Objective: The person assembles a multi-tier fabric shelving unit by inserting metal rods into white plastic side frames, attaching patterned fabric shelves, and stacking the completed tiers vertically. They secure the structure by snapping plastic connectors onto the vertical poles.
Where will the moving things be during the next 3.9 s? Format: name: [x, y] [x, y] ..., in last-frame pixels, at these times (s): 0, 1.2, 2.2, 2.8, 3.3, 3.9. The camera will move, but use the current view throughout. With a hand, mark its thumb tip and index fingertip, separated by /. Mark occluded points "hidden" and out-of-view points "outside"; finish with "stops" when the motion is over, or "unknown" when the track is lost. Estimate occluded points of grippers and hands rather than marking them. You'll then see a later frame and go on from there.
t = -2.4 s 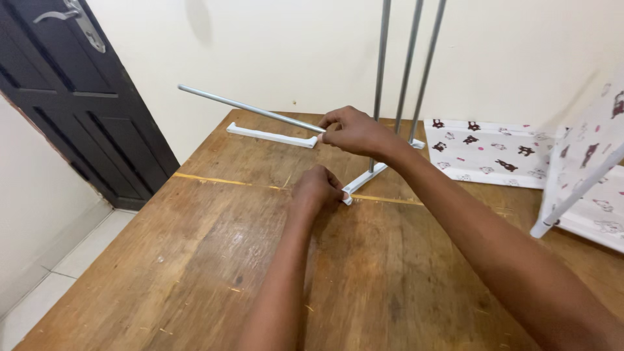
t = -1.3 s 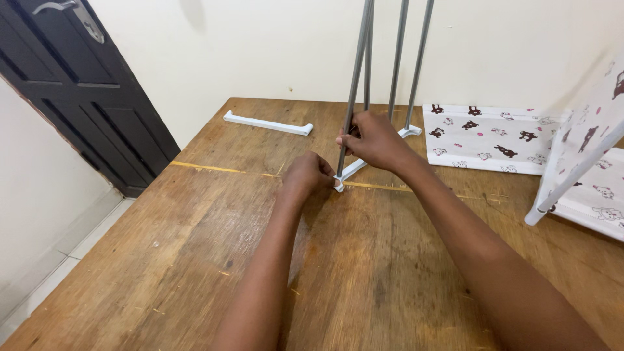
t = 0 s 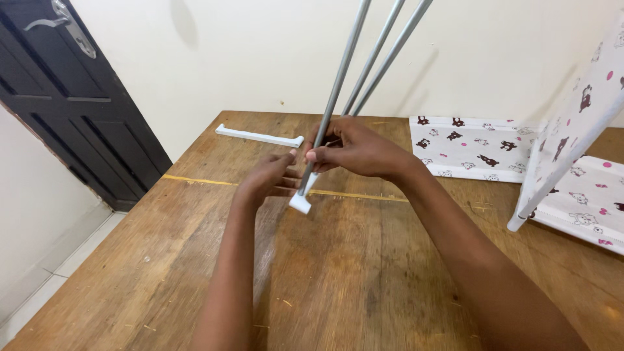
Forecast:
grey metal rod: [334, 93] [298, 227] [273, 259] [273, 259] [273, 259] [261, 246]
white plastic side frame with rods: [310, 185] [187, 220] [158, 241] [158, 241] [158, 241] [176, 214]
bear-patterned fabric shelf sheet: [470, 149] [470, 149] [470, 153] [463, 186] [459, 175] [450, 177]
left hand: [293, 155]/[292, 164] [195, 195]/[190, 190] [319, 193]/[317, 176] [286, 218]/[286, 207] [317, 169]/[308, 151] [308, 162]/[309, 160]
right hand: [307, 156]/[308, 153] [385, 148]/[398, 153] [413, 168]/[409, 161] [389, 204]/[391, 202] [370, 166]/[364, 157] [356, 149]/[356, 146]

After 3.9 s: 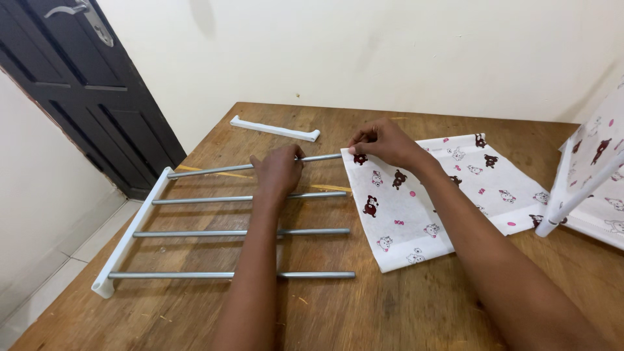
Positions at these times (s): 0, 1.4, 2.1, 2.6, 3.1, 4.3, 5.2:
grey metal rod: [224, 275] [220, 282] [222, 279] [227, 279] [234, 294] [276, 300] [277, 300]
white plastic side frame with rods: [135, 229] [125, 232] [128, 230] [132, 232] [132, 252] [135, 267] [134, 265]
left hand: [300, 163]/[301, 161] [300, 172]/[304, 168] [301, 171]/[302, 166] [304, 170]/[306, 167] [307, 169]/[308, 164] [312, 176]/[312, 168] [314, 177]/[312, 170]
right hand: [351, 151]/[351, 148] [353, 164]/[352, 160] [350, 162]/[350, 158] [349, 160]/[351, 159] [348, 158]/[350, 157] [357, 162]/[359, 159] [354, 161]/[353, 157]

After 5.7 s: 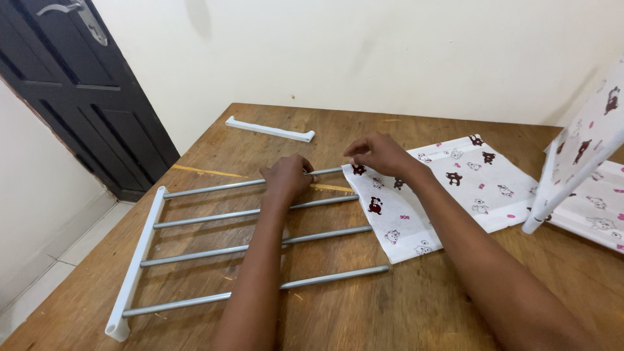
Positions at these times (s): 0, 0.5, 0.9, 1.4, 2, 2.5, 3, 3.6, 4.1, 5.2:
grey metal rod: [281, 287] [270, 264] [235, 271] [237, 277] [239, 268] [241, 268] [258, 266] [260, 259] [255, 252] [271, 247]
white plastic side frame with rods: [140, 256] [130, 250] [130, 250] [123, 261] [122, 261] [122, 262] [128, 258] [141, 248] [143, 239] [179, 226]
bear-patterned fabric shelf sheet: [447, 193] [414, 180] [413, 176] [415, 167] [410, 178] [411, 179] [411, 185] [412, 183] [390, 178] [349, 185]
left hand: [310, 179]/[309, 174] [336, 224]/[329, 215] [339, 257]/[338, 249] [337, 256]/[339, 252] [340, 239]/[339, 230] [340, 238]/[340, 230] [313, 212]/[312, 208] [156, 236]/[150, 245] [161, 214]/[160, 227] [198, 196]/[202, 210]
right hand: [350, 161]/[346, 154] [384, 242]/[366, 222] [377, 226]/[374, 222] [383, 211]/[381, 204] [376, 232]/[369, 227] [373, 231]/[366, 229] [345, 219]/[353, 217] [336, 200]/[344, 191] [311, 195]/[322, 189] [263, 194]/[277, 192]

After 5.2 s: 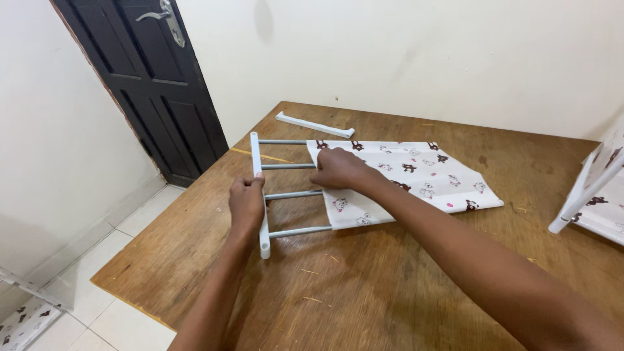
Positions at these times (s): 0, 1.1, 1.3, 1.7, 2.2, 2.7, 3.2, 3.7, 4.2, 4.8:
grey metal rod: [322, 229] [348, 227] [348, 227] [348, 227] [348, 227] [348, 227] [348, 227] [348, 227] [345, 241] [360, 231]
white plastic side frame with rods: [259, 191] [244, 204] [245, 207] [272, 176] [272, 176] [272, 176] [272, 176] [272, 176] [245, 194] [265, 177]
white plastic side frame: [315, 126] [315, 126] [315, 126] [315, 126] [315, 126] [329, 112] [420, 102] [465, 141] [482, 145] [450, 151]
bear-patterned fabric shelf sheet: [402, 180] [320, 193] [326, 192] [336, 193] [341, 193] [341, 193] [341, 193] [301, 198] [309, 196] [325, 188]
left hand: [259, 175]/[260, 188] [242, 190]/[245, 201] [244, 190]/[244, 202] [262, 186]/[256, 198] [354, 155]/[347, 152] [360, 159]/[349, 150] [363, 161]/[357, 149] [371, 151]/[364, 152] [385, 130]/[381, 128] [402, 117]/[396, 116]
right hand: [316, 180]/[328, 180] [304, 204]/[317, 175] [312, 202]/[317, 177] [359, 200]/[362, 176] [372, 133]/[377, 136] [346, 135]/[345, 127] [433, 133]/[426, 137] [453, 157]/[440, 161] [455, 144]/[445, 139] [429, 145]/[415, 141]

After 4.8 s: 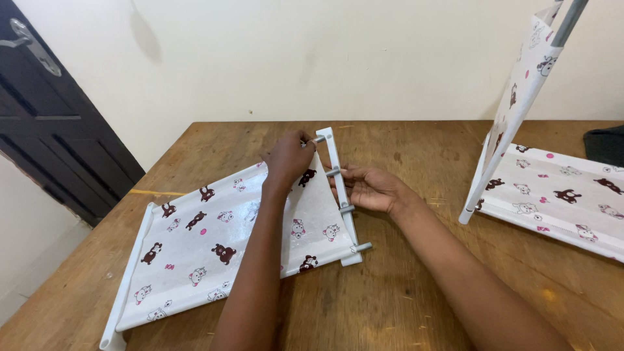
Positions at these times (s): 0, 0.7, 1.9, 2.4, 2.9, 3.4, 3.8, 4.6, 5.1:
grey metal rod: [283, 275] [285, 276] [283, 276] [240, 285] [253, 276] [250, 280] [246, 283] [249, 282] [255, 279]
white plastic side frame: [340, 193] [349, 194] [349, 197] [349, 191] [351, 187] [353, 190] [351, 190] [354, 192] [346, 183]
left hand: [314, 144]/[310, 142] [313, 145]/[312, 142] [310, 153]/[311, 147] [338, 215]/[333, 208] [343, 207]/[335, 199] [343, 208]/[335, 198] [343, 211]/[334, 199] [350, 215]/[342, 208] [362, 245]/[353, 231]
right hand: [343, 169]/[330, 165] [342, 170]/[332, 167] [343, 182]/[332, 168] stops

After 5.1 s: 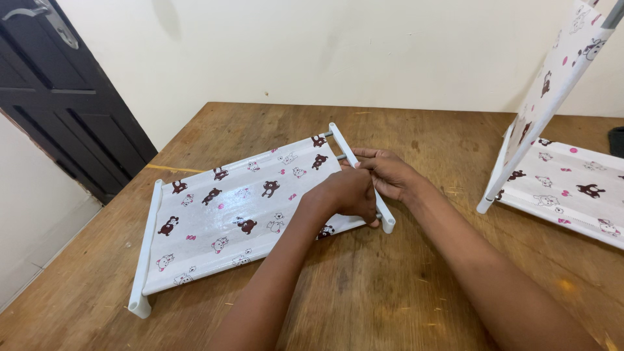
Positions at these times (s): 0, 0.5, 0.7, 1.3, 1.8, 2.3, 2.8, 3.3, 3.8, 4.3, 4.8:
grey metal rod: [263, 256] [260, 258] [272, 249] [296, 222] [295, 200] [298, 199] [304, 232] [302, 242] [303, 246] [303, 250] [301, 230]
white plastic side frame with rods: [147, 245] [149, 244] [157, 240] [183, 201] [182, 180] [184, 181] [189, 192] [180, 191] stops
white plastic side frame: [357, 166] [365, 176] [363, 175] [392, 158] [399, 146] [399, 142] [417, 161] [424, 167] [422, 171] [421, 174] [406, 156]
bear-patterned fabric shelf sheet: [253, 209] [252, 208] [263, 203] [286, 175] [287, 159] [289, 159] [299, 176] [296, 176] [297, 180] [297, 184] [293, 174]
left hand: [371, 229]/[362, 214] [371, 210]/[362, 198] [263, 151]/[262, 148] [183, 162]/[188, 178] [187, 152]/[195, 148] [190, 153]/[191, 142] [192, 154]/[193, 151] [170, 136]/[201, 143] [173, 137]/[190, 132] [169, 128]/[186, 127] [179, 140]/[179, 132]
right hand: [359, 165]/[346, 153] [359, 164]/[346, 154] [360, 163]/[352, 153] [387, 146]/[382, 135] [398, 134]/[386, 127] [403, 118]/[380, 124] [413, 120]/[396, 121] [416, 104]/[390, 131] [420, 106]/[391, 119] [405, 102]/[404, 92] [396, 143]/[392, 126]

